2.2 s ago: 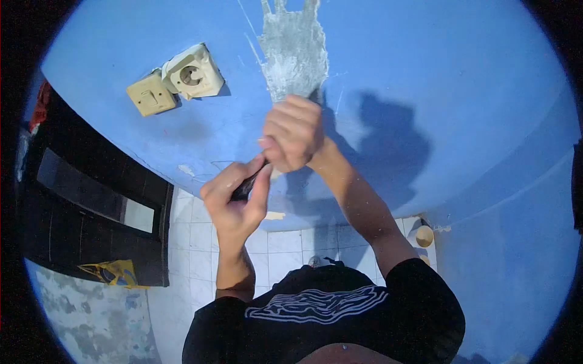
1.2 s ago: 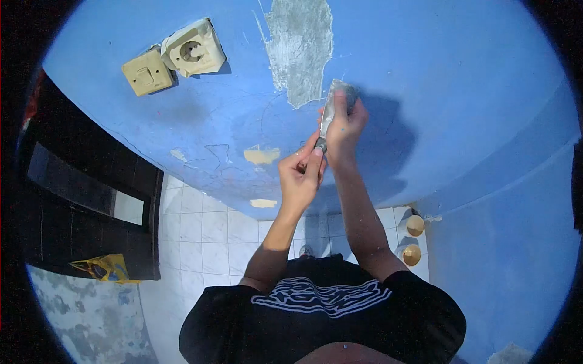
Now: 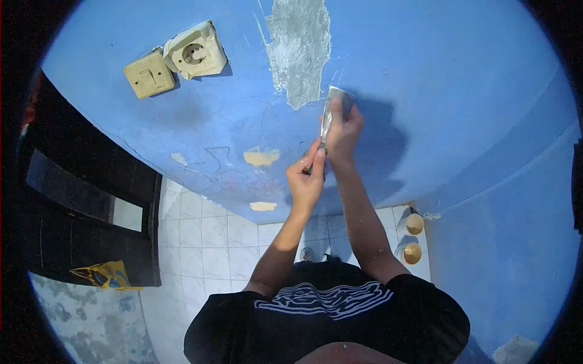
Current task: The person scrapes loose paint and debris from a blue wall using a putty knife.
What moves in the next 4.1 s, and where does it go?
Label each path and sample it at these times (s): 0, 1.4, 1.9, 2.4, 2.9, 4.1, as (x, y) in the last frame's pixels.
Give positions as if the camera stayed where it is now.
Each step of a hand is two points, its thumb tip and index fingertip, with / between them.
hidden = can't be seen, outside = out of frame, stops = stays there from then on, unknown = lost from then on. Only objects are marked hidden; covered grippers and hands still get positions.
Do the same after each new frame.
metal putty knife with black handle: (327, 125) (330, 119) (327, 124) (328, 120) (324, 127) (337, 102)
left hand: (322, 151)/(320, 139) (325, 146)/(321, 135) (321, 149)/(318, 139) (321, 146)/(319, 136) (316, 153)/(312, 144) (331, 129)/(328, 119)
right hand: (337, 96)/(330, 104) (338, 90)/(332, 96) (338, 95)/(332, 100) (338, 90)/(334, 100) (335, 98)/(330, 102) (349, 73)/(346, 88)

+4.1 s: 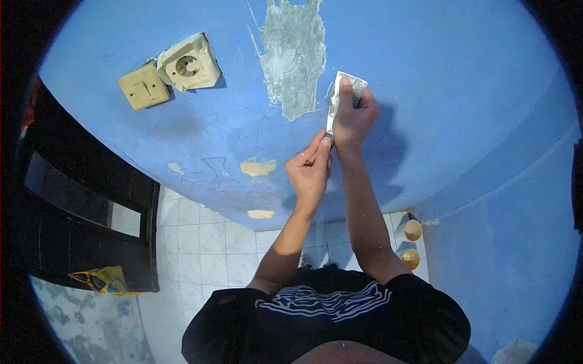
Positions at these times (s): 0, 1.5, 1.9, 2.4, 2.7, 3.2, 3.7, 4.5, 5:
metal putty knife with black handle: (332, 114) (330, 120) (332, 119) (329, 133) (331, 122) (328, 131) (332, 115) (328, 135) (328, 135)
left hand: (326, 142)/(324, 131) (325, 144)/(322, 134) (326, 144)/(327, 134) (327, 158)/(327, 149) (327, 148)/(326, 138) (324, 157)/(323, 146) (327, 142)/(328, 132) (325, 159)/(322, 149) (326, 161)/(324, 152)
right hand: (345, 84)/(341, 100) (343, 79)/(338, 94) (343, 83)/(341, 102) (339, 98)/(336, 113) (341, 86)/(337, 101) (337, 100)/(333, 114) (342, 78)/(340, 99) (337, 101)/(332, 117) (334, 103)/(329, 116)

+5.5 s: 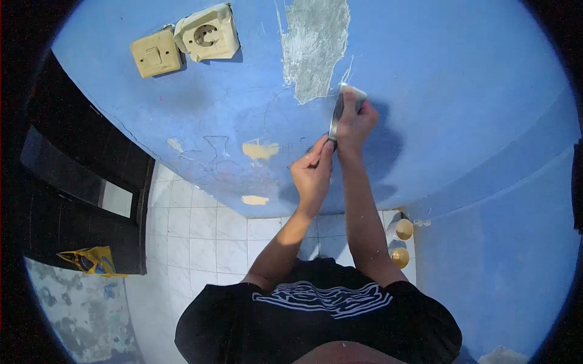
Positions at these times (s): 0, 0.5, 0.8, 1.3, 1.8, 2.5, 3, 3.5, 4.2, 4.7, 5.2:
metal putty knife with black handle: (336, 121) (340, 119) (343, 113) (338, 123) (338, 121) (336, 121) (341, 113) (339, 111) (341, 110) (337, 115) (338, 122)
right hand: (349, 88)/(343, 104) (352, 86)/(346, 100) (355, 77)/(351, 92) (351, 86)/(345, 104) (350, 86)/(344, 106) (348, 90)/(345, 103) (352, 82)/(347, 94) (348, 85)/(344, 98) (351, 79)/(347, 94) (351, 85)/(345, 99) (350, 89)/(344, 101)

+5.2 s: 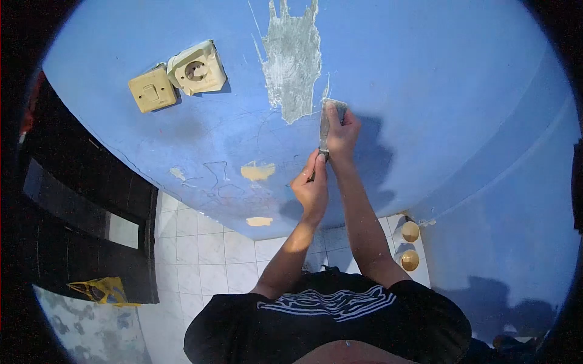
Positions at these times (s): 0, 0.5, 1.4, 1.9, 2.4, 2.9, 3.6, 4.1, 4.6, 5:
metal putty knife with black handle: (324, 136) (329, 121) (329, 119) (325, 128) (329, 117) stops
left hand: (321, 157)/(319, 147) (325, 146)/(325, 136) (326, 142)/(328, 133) (323, 151)/(320, 143) (324, 142)/(322, 134) (323, 146)/(321, 138) (327, 144)/(325, 135) stops
right hand: (331, 103)/(327, 116) (333, 92)/(332, 108) (334, 90)/(333, 105) (333, 93)/(330, 110) (337, 84)/(334, 99) (334, 90)/(329, 99) (337, 85)/(334, 103) (335, 90)/(331, 107) (335, 89)/(333, 104) (336, 86)/(333, 100)

